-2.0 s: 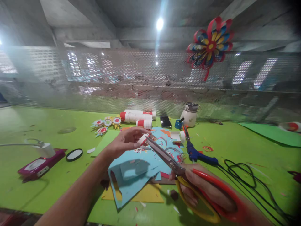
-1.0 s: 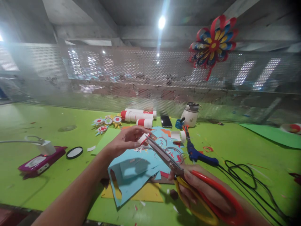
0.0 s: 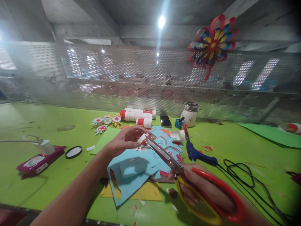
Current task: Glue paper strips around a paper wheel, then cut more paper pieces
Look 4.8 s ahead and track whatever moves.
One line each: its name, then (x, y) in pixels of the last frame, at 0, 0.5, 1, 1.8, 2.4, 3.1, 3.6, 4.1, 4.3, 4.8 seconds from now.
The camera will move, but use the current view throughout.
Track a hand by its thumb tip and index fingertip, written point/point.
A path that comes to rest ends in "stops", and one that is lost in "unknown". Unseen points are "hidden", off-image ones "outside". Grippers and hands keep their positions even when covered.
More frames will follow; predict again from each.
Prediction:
scissors with red and yellow handles: (180, 170) (181, 168) (180, 167) (178, 169) (177, 170) (177, 170) (176, 170) (176, 169) (177, 169) (185, 158)
white and red paper cup wheel: (142, 139) (144, 140) (144, 140) (141, 136) (146, 135) (146, 134) (146, 133) (146, 134) stops
left hand: (141, 145)/(149, 134) (141, 146)/(149, 135) (141, 145)/(149, 135) (137, 137)/(147, 129) (145, 143)/(148, 128) (148, 142)/(152, 125) (148, 142)/(151, 124) (148, 142)/(151, 125) (148, 141)/(151, 126) (141, 140)/(146, 124)
right hand: (182, 169)/(175, 184) (181, 164)/(173, 181) (182, 162)/(172, 179) unknown

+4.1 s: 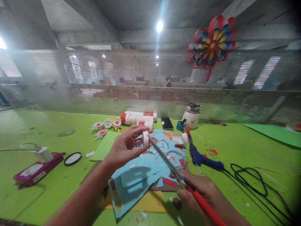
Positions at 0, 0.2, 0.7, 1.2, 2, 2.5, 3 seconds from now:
scissors with red and yellow handles: (180, 178) (181, 177) (189, 166) (182, 164) (180, 166) stops
white and red paper cup wheel: (146, 139) (146, 140) (144, 140) (137, 132) (135, 129) (137, 132) (137, 132)
left hand: (148, 148)/(151, 130) (148, 147)/(151, 131) (141, 146)/(146, 129) (132, 126)/(141, 122) (131, 127)/(137, 122) (133, 130)/(139, 121) (133, 129)/(141, 121)
right hand: (176, 189)/(175, 195) (175, 187)/(175, 192) (184, 170)/(180, 175) (177, 170)/(172, 171) (175, 172)/(171, 173) (176, 175)/(170, 174) (176, 176)/(171, 175)

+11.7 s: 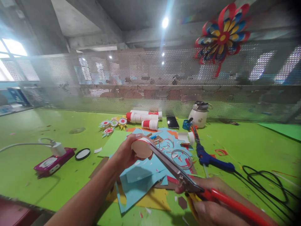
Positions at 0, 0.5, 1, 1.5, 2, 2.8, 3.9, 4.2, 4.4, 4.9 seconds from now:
scissors with red and yellow handles: hidden hidden (187, 180) (188, 181) (189, 173) (186, 172) (185, 171) (185, 169) (184, 167) (186, 170)
white and red paper cup wheel: (142, 148) (142, 148) (143, 148) (143, 147) (142, 140) (148, 133) (148, 132) (149, 132) (149, 133) (151, 135)
left hand: (142, 135)/(151, 145) (142, 135)/(150, 144) (143, 136)/(150, 144) (142, 134)/(150, 144) (139, 132)/(149, 133) (151, 143)/(151, 124) (155, 140)/(148, 127) (155, 139)/(148, 126) (155, 140)/(150, 127) (155, 142)/(152, 127)

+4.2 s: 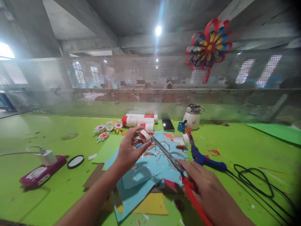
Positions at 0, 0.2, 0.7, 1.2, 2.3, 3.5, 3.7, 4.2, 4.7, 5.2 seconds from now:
right hand: (187, 178)/(177, 161) (187, 178)/(177, 162) (188, 181)/(176, 164) (190, 182)/(178, 162) (187, 180)/(177, 165) (193, 177)/(179, 165) (192, 180)/(179, 164) (195, 182)/(180, 165) stops

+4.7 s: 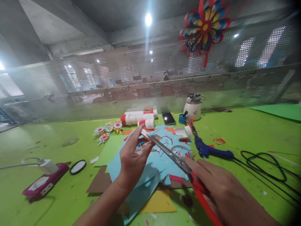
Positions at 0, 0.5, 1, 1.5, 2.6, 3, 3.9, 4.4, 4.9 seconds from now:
scissors with red and yellow handles: (186, 168) (186, 168) (186, 166) (187, 167) (192, 160) (188, 159) (188, 161) (191, 159) (187, 162)
white and red paper cup wheel: (146, 134) (146, 134) (146, 135) (148, 136) (146, 136) (147, 138) (148, 139) (145, 143) (148, 140)
left hand: (150, 143)/(143, 125) (151, 142)/(144, 125) (151, 142)/(144, 125) (153, 143)/(146, 126) (151, 144)/(144, 125) (153, 144)/(148, 127) (149, 140)/(150, 130) (139, 134)/(152, 133) (140, 132)/(151, 132)
right hand: (201, 176)/(183, 161) (202, 177)/(183, 161) (202, 175)/(184, 160) (203, 176)/(184, 160) (194, 172)/(182, 157) (186, 171)/(176, 160) (190, 171)/(177, 162) (191, 167)/(181, 158) (188, 168)/(176, 161)

